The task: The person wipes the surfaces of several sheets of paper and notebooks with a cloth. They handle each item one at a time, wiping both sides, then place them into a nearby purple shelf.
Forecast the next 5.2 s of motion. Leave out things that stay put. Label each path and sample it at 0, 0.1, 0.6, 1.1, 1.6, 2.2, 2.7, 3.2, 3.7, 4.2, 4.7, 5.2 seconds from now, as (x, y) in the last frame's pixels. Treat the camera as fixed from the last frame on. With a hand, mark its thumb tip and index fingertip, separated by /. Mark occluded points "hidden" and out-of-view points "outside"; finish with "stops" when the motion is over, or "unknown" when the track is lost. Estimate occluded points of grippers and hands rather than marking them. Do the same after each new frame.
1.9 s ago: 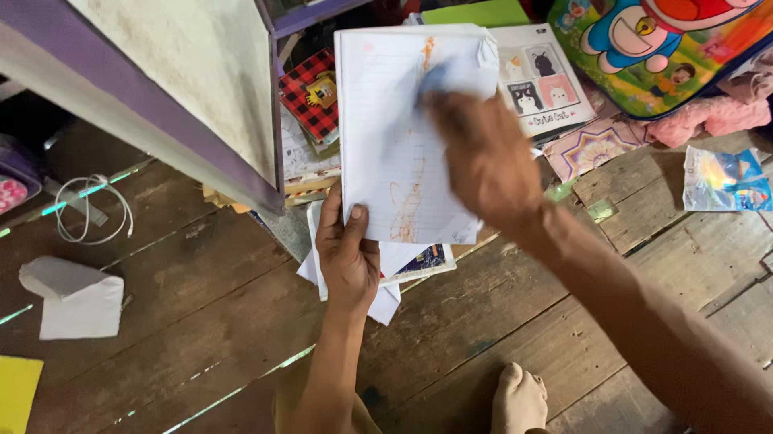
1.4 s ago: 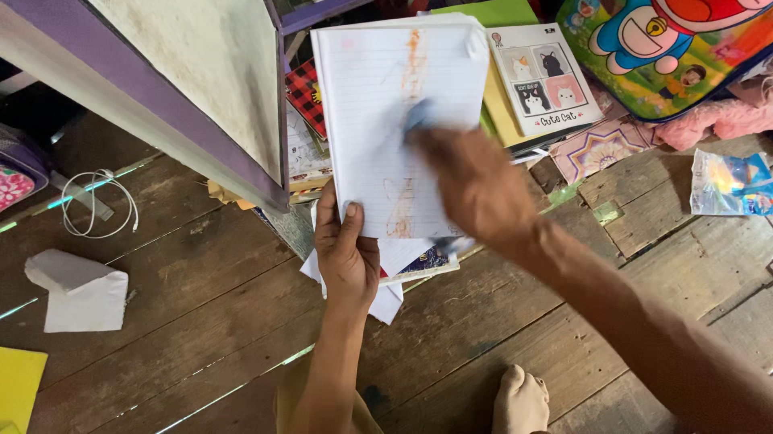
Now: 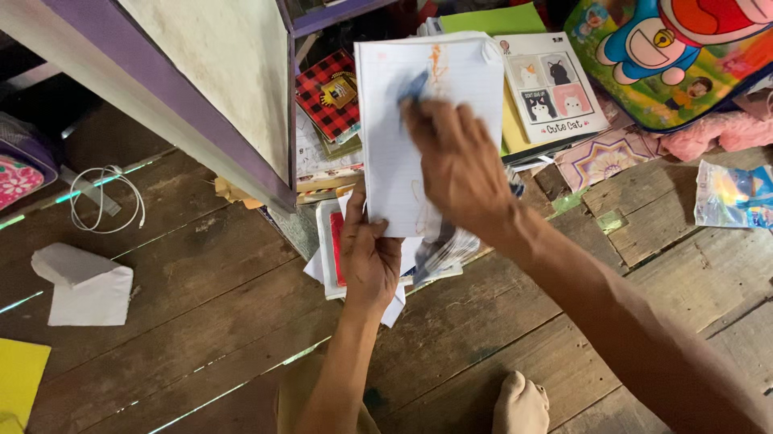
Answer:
white lined notebook with orange scribbles: (431, 137) (432, 136) (432, 135) (416, 133) (406, 131) (413, 134) (434, 141) (447, 149) (431, 185) (417, 180) (421, 196) (409, 184)
blue plaid cloth: (444, 229) (449, 239) (457, 250) (468, 262) (437, 243) (460, 195) (463, 226) (456, 238) (420, 264) (433, 250) (456, 186) (426, 193)
left hand: (380, 223)/(369, 181) (381, 225)/(372, 182) (381, 225)/(370, 180) (371, 221)/(357, 176) (367, 219)/(353, 174) (370, 220)/(355, 176) (374, 224)/(365, 183) (383, 223)/(378, 184) (378, 211)/(366, 185) (383, 211)/(382, 179) (372, 218)/(376, 186) (356, 207)/(374, 192)
right hand: (430, 144)/(408, 110) (425, 138)/(396, 107) (428, 133)/(390, 98) (442, 175)/(411, 150) (431, 206)/(410, 177) (410, 193)/(374, 175) (434, 119)/(399, 88) (428, 157)/(381, 136) (437, 164)/(403, 149) (437, 169)/(426, 131) (419, 193)/(383, 167) (423, 219)/(398, 207)

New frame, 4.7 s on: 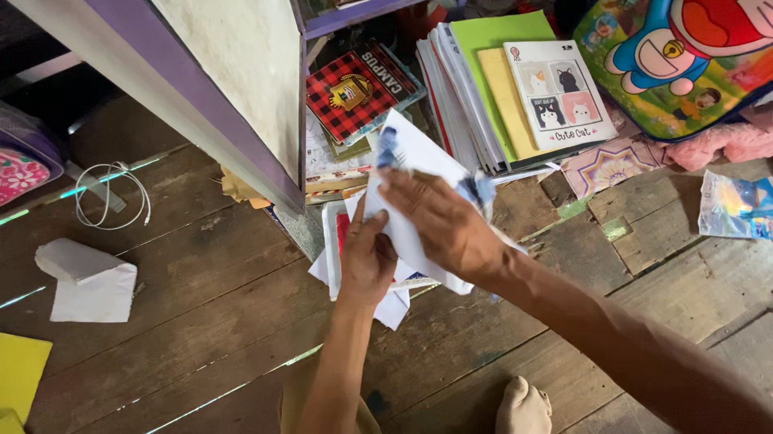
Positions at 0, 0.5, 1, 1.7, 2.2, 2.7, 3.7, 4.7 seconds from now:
white lined notebook with orange scribbles: (429, 199) (416, 186) (397, 194) (418, 142) (407, 142) (414, 133) (435, 139) (417, 136)
blue plaid cloth: (465, 189) (434, 196) (433, 185) (460, 264) (455, 176) (420, 226) (448, 181) (422, 207)
left hand: (379, 219)/(383, 187) (362, 208)/(381, 193) (353, 206)/(367, 182) (389, 203)/(362, 174) (390, 207)/(383, 180) (388, 217)/(383, 182) (398, 225)/(394, 195) (387, 212)/(386, 180)
right hand: (427, 196)/(393, 169) (430, 222)/(405, 209) (443, 205)/(419, 186) (461, 167)/(470, 177) (454, 195)/(441, 184) (430, 211)/(417, 198) (418, 172)/(380, 157) (432, 216)/(406, 200)

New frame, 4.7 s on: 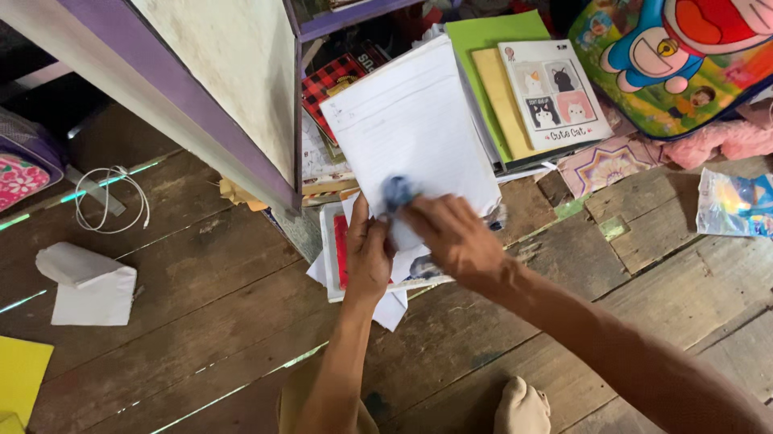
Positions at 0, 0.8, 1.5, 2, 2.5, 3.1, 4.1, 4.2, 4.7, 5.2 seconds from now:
white lined notebook with orange scribbles: (411, 141) (431, 146) (429, 132) (412, 56) outside outside outside outside outside outside
blue plaid cloth: (417, 211) (413, 213) (449, 206) (432, 91) (437, 146) (410, 92) (391, 41) (390, 39) (386, 48) (409, 54)
left hand: (382, 216)/(381, 185) (390, 218)/(385, 179) (394, 198)/(391, 163) (385, 129)/(376, 94) (374, 55)/(357, 26) (375, 12)/outside (371, 1)/outside (365, 2)/outside outside (389, 54)/(373, 32)
right hand: (427, 221)/(400, 205) (437, 211)/(408, 197) (456, 110)/(434, 80) (455, 104)/(433, 83) (450, 69)/(450, 79) (429, 40)/(424, 41) outside/(400, 2) outside/(395, 5) outside/(392, 12) (415, 31)/(415, 27)

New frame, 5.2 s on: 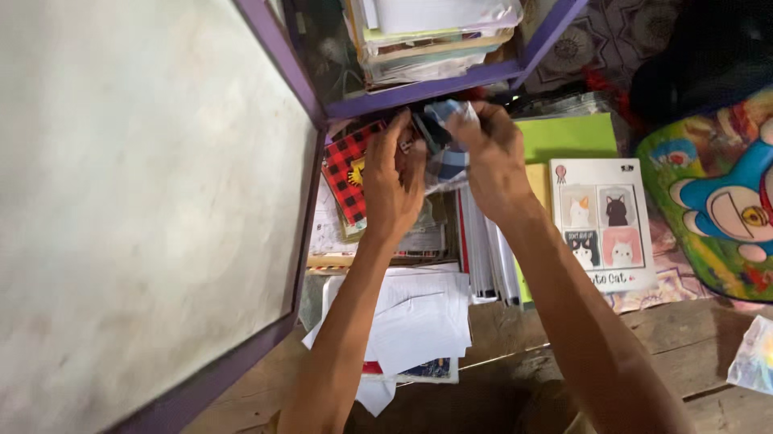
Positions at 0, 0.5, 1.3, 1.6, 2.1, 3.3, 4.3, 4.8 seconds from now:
blue plaid cloth: (446, 145) (440, 236) (442, 363) (438, 359) (441, 368) (455, 396) (437, 424) (436, 417)
bunch of loose white lined sheets: (414, 321) (414, 321) (404, 337) (402, 328) (413, 333) (402, 328) (414, 304) (419, 306)
left hand: (419, 146)/(405, 116) (400, 268)/(389, 241) (399, 344)/(359, 293) (394, 349)/(359, 307) (400, 361)/(374, 321) (365, 381)/(361, 336) (381, 372)/(381, 325) (375, 375)/(381, 333)
right hand: (458, 122)/(461, 112) (476, 220)/(480, 213) (475, 352)/(470, 339) (464, 366)/(464, 353) (465, 384)/(466, 372) (539, 422)/(540, 409) (405, 401)/(392, 373) (405, 407)/(408, 371)

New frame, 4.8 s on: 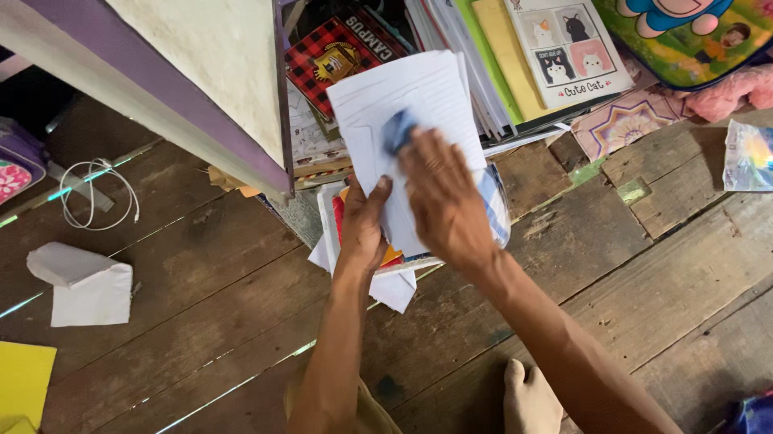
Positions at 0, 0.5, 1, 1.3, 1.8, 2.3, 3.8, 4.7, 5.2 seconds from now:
blue plaid cloth: (447, 175) (430, 128) (433, 135) (431, 154) (435, 148) (425, 163) (472, 111) (451, 175) (442, 166)
bunch of loose white lined sheets: (408, 147) (421, 164) (404, 147) (404, 142) (386, 142) (415, 134) (430, 77) (444, 86) (424, 56)
left hand: (385, 182)/(380, 157) (397, 184)/(391, 156) (388, 181)/(378, 155) (382, 177)/(372, 153) (371, 174)/(367, 153) (393, 174)/(386, 140) (397, 150)/(391, 107) (405, 148)/(399, 113) (389, 141)/(377, 90)
right hand: (418, 181)/(411, 138) (413, 150)/(403, 105) (423, 179)/(418, 134) (419, 197)/(413, 158) (437, 189)/(432, 151) (411, 175)/(398, 129) (454, 153)/(464, 92) (435, 161)/(443, 98) (446, 165)/(456, 106)

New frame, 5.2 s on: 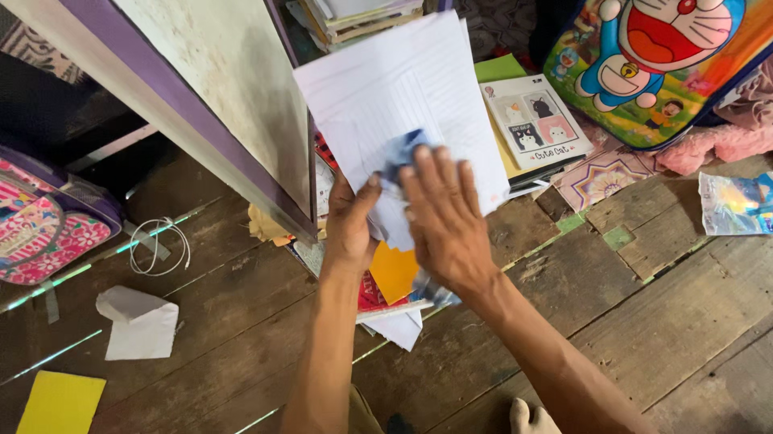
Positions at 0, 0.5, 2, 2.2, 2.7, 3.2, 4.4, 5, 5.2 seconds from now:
blue plaid cloth: (417, 199) (438, 205) (430, 183) (424, 174) (416, 140) (406, 122) (394, 93) (398, 90) (411, 90)
bunch of loose white lined sheets: (402, 127) (395, 123) (393, 76) (389, 69) (385, 35) (377, 25) (354, 20) stops
left hand: (379, 183)/(373, 150) (377, 176)/(372, 146) (373, 96)/(362, 91) (377, 90)/(360, 83) (378, 92)/(339, 61) (392, 92)/(333, 54) (374, 57)/(318, 35) (376, 58)/(326, 33) (381, 71)/(336, 45)
right hand: (421, 199)/(422, 157) (434, 200)/(437, 157) (436, 119)/(433, 118) (430, 109)/(428, 109) (422, 78)/(421, 82) (410, 62)/(408, 64) (395, 26)/(399, 22) (421, 41)/(420, 15) (440, 41)/(442, 21)

